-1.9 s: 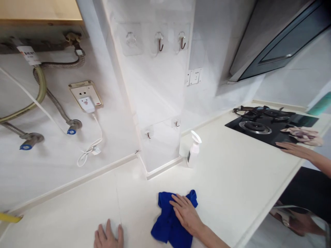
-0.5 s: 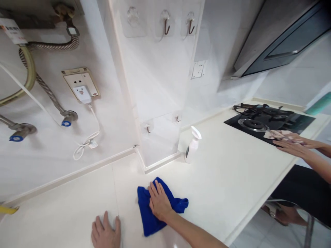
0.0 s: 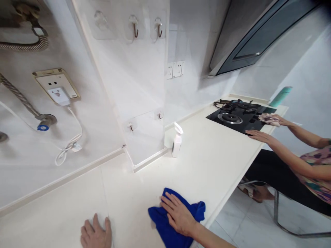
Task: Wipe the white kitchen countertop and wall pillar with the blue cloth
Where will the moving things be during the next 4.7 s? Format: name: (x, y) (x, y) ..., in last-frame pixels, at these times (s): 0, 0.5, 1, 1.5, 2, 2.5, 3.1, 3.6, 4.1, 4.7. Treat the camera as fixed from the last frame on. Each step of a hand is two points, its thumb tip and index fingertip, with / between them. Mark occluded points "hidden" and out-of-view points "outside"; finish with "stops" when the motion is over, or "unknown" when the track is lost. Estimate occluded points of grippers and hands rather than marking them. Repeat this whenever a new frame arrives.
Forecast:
blue cloth: (174, 218) (191, 190) (192, 191) (191, 190) (192, 191) (192, 190) (192, 189) (185, 193) (158, 223) outside
left hand: (106, 219)/(95, 216) (107, 228)/(95, 222) (114, 241)/(105, 232) (142, 224)/(135, 210) (149, 230)/(143, 217) (146, 240)/(151, 227) (163, 235)/(166, 225) (157, 232)/(160, 224) (158, 221)/(153, 209) outside/(157, 238)
right hand: (170, 216)/(160, 204) (183, 183)/(180, 174) (184, 185)/(181, 176) (184, 182)/(181, 176) (184, 183)/(181, 176) (184, 184)/(181, 175) (185, 183)/(181, 175) (178, 187)/(175, 176) (178, 194)/(171, 188) (206, 191)/(201, 183)

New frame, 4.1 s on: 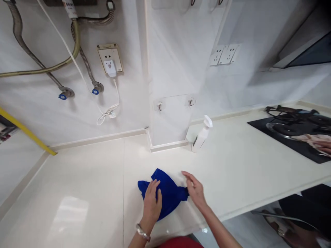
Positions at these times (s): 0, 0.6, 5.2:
blue cloth: (163, 194) (147, 211) (140, 164)
left hand: (163, 191)/(160, 182) (157, 223)/(159, 205) (146, 162)/(146, 154)
right hand: (187, 181)/(182, 174) (219, 192)/(216, 183) (218, 192)/(216, 183)

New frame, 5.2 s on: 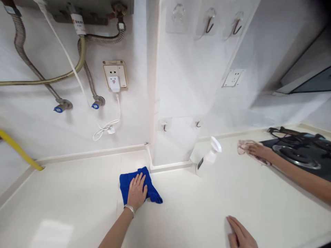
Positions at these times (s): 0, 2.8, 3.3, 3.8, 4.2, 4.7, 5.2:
blue cloth: (138, 187) (126, 176) (133, 185) (140, 204) (145, 216) (139, 200) (132, 179)
left hand: (145, 186)/(145, 175) (135, 174)/(133, 165) (141, 183)/(138, 173) (148, 203)/(148, 189) (152, 217)/(153, 200) (146, 199)/(147, 186) (140, 176)/(138, 168)

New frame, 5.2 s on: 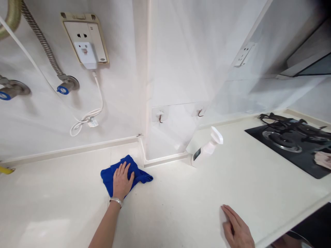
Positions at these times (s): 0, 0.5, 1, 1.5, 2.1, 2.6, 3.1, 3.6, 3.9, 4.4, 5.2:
blue cloth: (123, 176) (121, 166) (116, 164) (99, 172) (87, 208) (116, 244) (154, 246) outside outside (50, 225) (89, 179)
left hand: (133, 173)/(130, 164) (130, 161)/(127, 154) (124, 159)/(121, 153) (108, 166)/(104, 160) (99, 197)/(91, 188) (125, 246)/(123, 226) outside/(164, 226) (120, 247)/(119, 225) outside/(81, 237) (66, 206)/(57, 203) (100, 172)/(91, 167)

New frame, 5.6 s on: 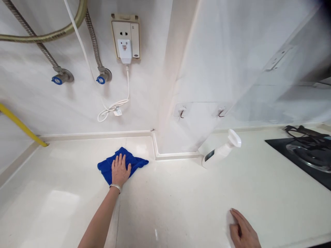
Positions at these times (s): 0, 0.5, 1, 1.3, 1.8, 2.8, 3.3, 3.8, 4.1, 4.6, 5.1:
blue cloth: (121, 165) (132, 180) (152, 216) (153, 222) (106, 226) (61, 191) (75, 179) (101, 173) (112, 177) (119, 182) (122, 185)
left hand: (129, 164)/(124, 155) (140, 180)/(138, 168) (157, 218)/(159, 200) (159, 226)/(162, 209) (116, 225)/(115, 207) (74, 177)/(64, 176) (87, 169)/(76, 167) (110, 169)/(105, 161) (120, 175)/(118, 165) (127, 182)/(126, 169) (131, 184)/(130, 172)

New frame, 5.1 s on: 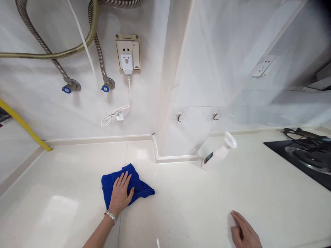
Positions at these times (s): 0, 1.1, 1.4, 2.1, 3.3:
blue cloth: (124, 187) (125, 188) (126, 187) (126, 187) (134, 225)
left hand: (132, 187)/(131, 175) (134, 187)/(132, 175) (134, 187)/(132, 175) (134, 186)/(132, 174) (140, 227)/(143, 209)

